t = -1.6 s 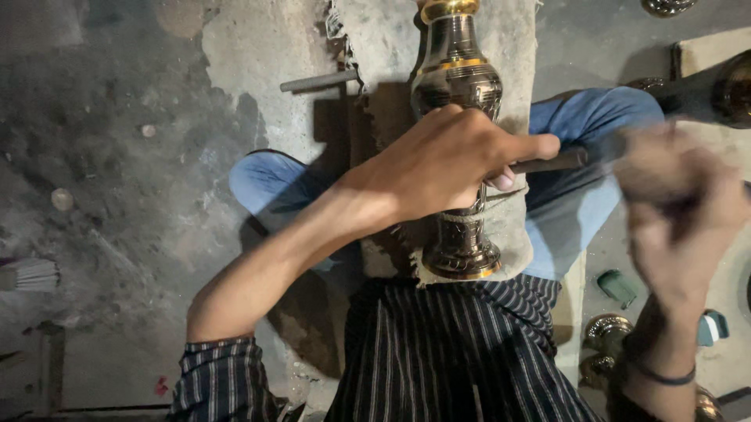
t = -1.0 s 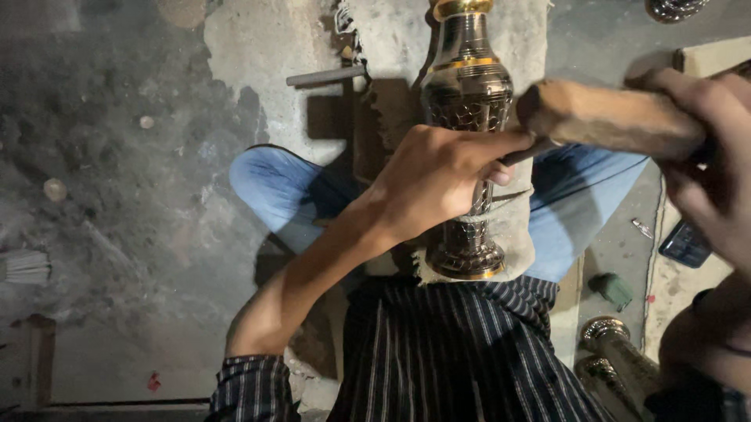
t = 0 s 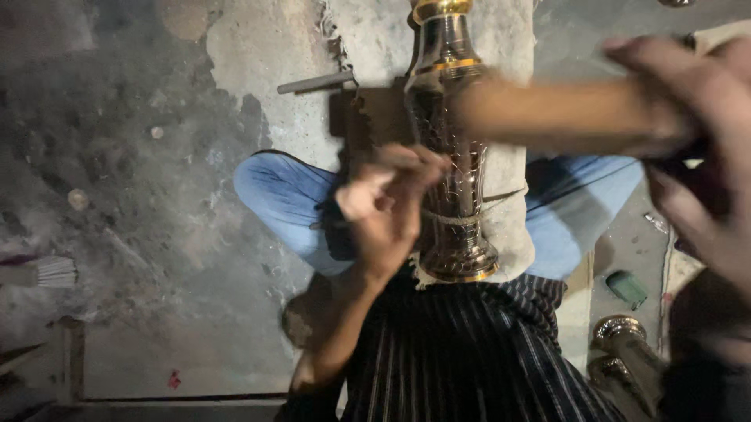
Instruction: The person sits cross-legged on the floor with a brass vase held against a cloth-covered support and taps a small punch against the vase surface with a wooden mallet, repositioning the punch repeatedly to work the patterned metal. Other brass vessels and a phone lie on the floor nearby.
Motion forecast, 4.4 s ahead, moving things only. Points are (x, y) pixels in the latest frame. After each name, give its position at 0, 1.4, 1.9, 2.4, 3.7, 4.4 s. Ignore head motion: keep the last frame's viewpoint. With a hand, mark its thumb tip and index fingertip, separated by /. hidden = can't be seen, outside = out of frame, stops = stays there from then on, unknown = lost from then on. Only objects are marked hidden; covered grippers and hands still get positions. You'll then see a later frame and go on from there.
small metal punch: (405, 178) (499, 156) (527, 179) (524, 195) hidden (508, 153)
wooden mallet stick: (581, 117) (598, 127) (667, 176) (681, 203) (493, 166) (624, 122)
left hand: (430, 172)/(423, 167) (468, 169)/(495, 148) (464, 169)/(541, 162) (462, 179)/(550, 179) (449, 199)/(439, 196) (478, 163)/(508, 145)
right hand: (624, 165)/(621, 66) (633, 144)/(618, 93) (602, 172)/(675, 142) (599, 196)/(698, 170) (604, 137)/(531, 88) (576, 171)/(617, 138)

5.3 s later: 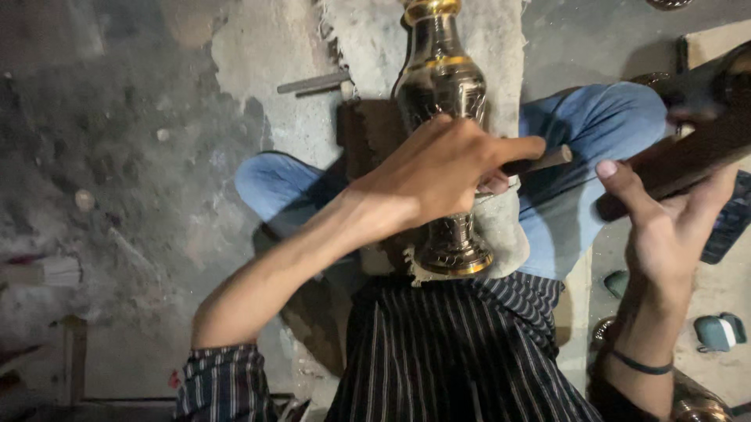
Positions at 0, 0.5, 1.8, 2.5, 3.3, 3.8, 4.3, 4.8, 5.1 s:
small metal punch: (530, 163) (538, 183) (530, 189) (490, 162) hidden hidden (416, 183) (428, 186) (426, 184)
wooden mallet stick: (686, 158) (673, 215) (630, 202) (710, 69) (473, 182) (450, 197) (630, 145) (572, 70) (369, 194)
left hand: (486, 170)/(537, 146) (512, 185)/(555, 170) (482, 177)/(547, 170) (471, 180)/(494, 154) (451, 213)/(450, 199) (450, 215)/(442, 202) (440, 191)/(429, 188) (455, 183)/(450, 182) (459, 185)/(462, 183)
right hand: (595, 171)/(658, 128) (605, 201)/(697, 183) (591, 209)/(651, 190) (602, 130)/(593, 81) (547, 150)/(454, 113) (550, 177)/(464, 136) (568, 134)/(633, 109) (584, 94)/(622, 19) (443, 129)/(344, 118)

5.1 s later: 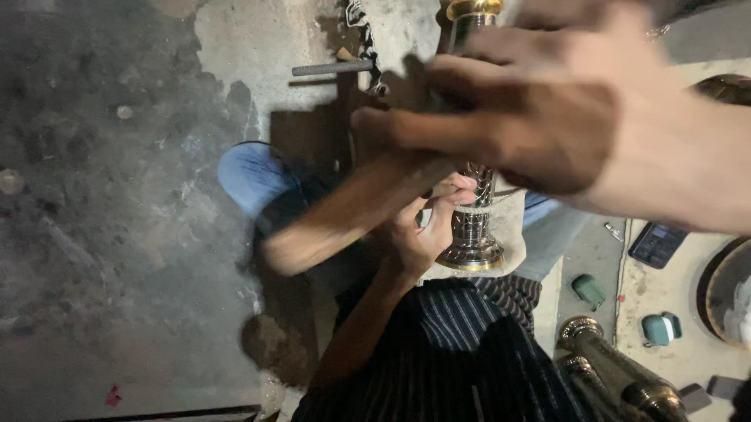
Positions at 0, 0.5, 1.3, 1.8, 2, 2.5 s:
small metal punch: (430, 183) (431, 179) (544, 201) (536, 195) (525, 188) (484, 172)
wooden mallet stick: (393, 185) (572, 123) (713, 212) (704, 199) (727, 183) (693, 75)
left hand: (458, 186)/(463, 184) (472, 187)/(479, 186) (515, 196)/(572, 186) (509, 194)/(553, 178) (485, 188)/(535, 179) (466, 182)/(483, 160)
right hand: (472, 125)/(376, 105) (564, 152)/(572, 88) (662, 188)/(720, 176) (640, 202)/(681, 185) (640, 184)/(704, 153) (622, 109)/(625, 86)

